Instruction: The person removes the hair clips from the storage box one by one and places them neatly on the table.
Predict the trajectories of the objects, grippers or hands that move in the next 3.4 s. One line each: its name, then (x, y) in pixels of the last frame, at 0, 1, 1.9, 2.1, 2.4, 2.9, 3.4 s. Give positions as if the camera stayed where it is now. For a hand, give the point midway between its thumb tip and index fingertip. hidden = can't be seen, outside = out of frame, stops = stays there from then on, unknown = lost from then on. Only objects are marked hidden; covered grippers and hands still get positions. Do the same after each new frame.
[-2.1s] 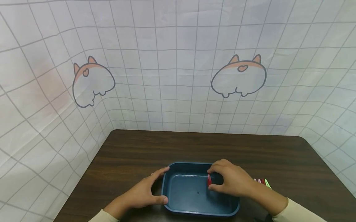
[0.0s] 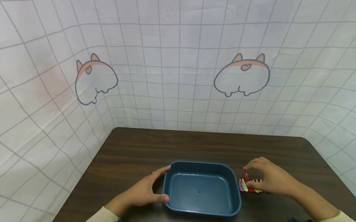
red hair clip: (246, 176) (259, 178) (269, 183) (272, 184) stops
right hand: (241, 175) (253, 176) (263, 180) (265, 181) (266, 182) (267, 183) (266, 180)

